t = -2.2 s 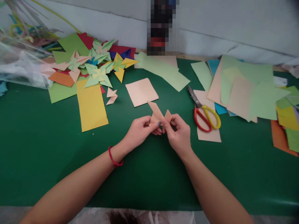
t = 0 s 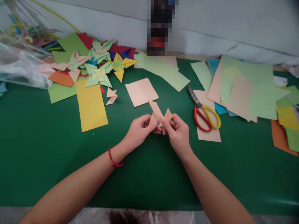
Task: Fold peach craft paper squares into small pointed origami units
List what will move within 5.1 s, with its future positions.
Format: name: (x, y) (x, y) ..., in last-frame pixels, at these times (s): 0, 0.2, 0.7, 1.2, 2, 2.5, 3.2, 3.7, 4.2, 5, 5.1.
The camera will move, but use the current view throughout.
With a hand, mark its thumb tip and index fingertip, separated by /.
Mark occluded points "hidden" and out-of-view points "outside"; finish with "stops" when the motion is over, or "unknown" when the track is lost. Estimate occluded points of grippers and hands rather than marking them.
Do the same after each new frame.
left hand: (161, 122)/(160, 125) (161, 122)/(160, 125) (162, 123)/(159, 127) (161, 123)/(157, 128) (160, 121)/(156, 128) (161, 123)/(161, 126) (161, 123)/(159, 127) (160, 123)/(156, 130) (162, 124)/(157, 129) stops

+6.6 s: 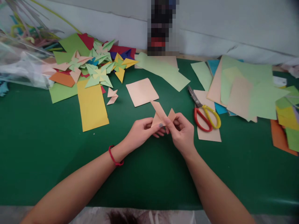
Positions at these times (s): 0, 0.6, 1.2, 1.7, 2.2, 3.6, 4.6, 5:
partly folded peach origami paper: (161, 117) (162, 116) (158, 118) (159, 118) (166, 112) (160, 117) stops
left hand: (163, 124)/(164, 127) (160, 121)/(162, 129) (162, 124)/(163, 128) (164, 126)/(164, 126) (162, 126)/(159, 129) (162, 124)/(166, 133) (164, 127)/(165, 130) (163, 124)/(167, 135)

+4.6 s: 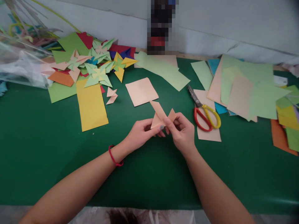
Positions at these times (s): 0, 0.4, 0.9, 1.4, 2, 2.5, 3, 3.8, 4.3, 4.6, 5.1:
partly folded peach origami paper: (161, 117) (162, 116) (161, 117) (162, 117) (159, 118) (157, 119) (158, 119) (156, 117) (156, 117) (159, 127) (161, 136)
left hand: (163, 127)/(165, 130) (163, 124)/(167, 135) (164, 127)/(167, 134) (163, 125)/(166, 136) (164, 126)/(167, 137) (162, 125)/(161, 134) (162, 126)/(161, 134) (159, 124)/(159, 131) (155, 123)/(155, 131) (154, 126)/(156, 123) (152, 130)/(157, 127)
right hand: (165, 120)/(169, 125) (166, 120)/(168, 125) (166, 120)/(169, 125) (167, 119)/(169, 125) (165, 121)/(168, 126) (162, 122)/(165, 127) (161, 123)/(164, 126) (165, 118)/(164, 125) (160, 124)/(164, 119) (169, 118)/(166, 117) (165, 124)/(163, 130)

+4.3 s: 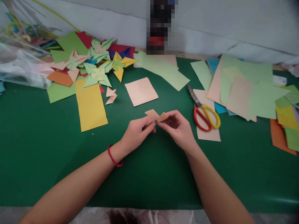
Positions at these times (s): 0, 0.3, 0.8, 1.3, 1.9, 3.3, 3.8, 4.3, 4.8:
partly folded peach origami paper: (156, 117) (158, 127) (161, 136) (163, 138) (158, 128) (156, 120) (156, 120) (157, 120) (159, 118)
left hand: (155, 123)/(155, 131) (153, 127)/(155, 123) (151, 130)/(156, 127) (152, 132)/(156, 129) (154, 128)/(156, 127) (159, 126)/(156, 138) (160, 128)/(158, 140) (160, 131)/(159, 133) (159, 129)/(159, 130)
right hand: (160, 124)/(163, 119) (169, 118)/(166, 117) (164, 124)/(163, 130) (163, 125)/(166, 131) (168, 118)/(164, 121) (159, 124)/(165, 132) (159, 125)/(161, 134) (160, 123)/(163, 134) (161, 125)/(164, 128)

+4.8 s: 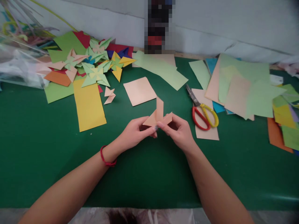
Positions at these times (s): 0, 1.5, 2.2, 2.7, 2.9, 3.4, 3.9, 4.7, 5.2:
partly folded peach origami paper: (158, 117) (156, 122) (156, 122) (156, 120) (156, 119) (156, 119) (156, 119) (157, 118) (159, 118)
left hand: (158, 128)/(158, 129) (153, 119)/(152, 117) (153, 120)/(154, 117) (154, 121)/(155, 119) (155, 122)/(155, 120) (154, 118)/(156, 120) (155, 119)/(157, 120) (156, 122)/(157, 121) (156, 122)/(158, 122)
right hand: (159, 124)/(163, 127) (160, 126)/(152, 125) (159, 127)/(151, 127) (157, 124)/(158, 124) (156, 123)/(159, 124) (158, 121)/(160, 123) stops

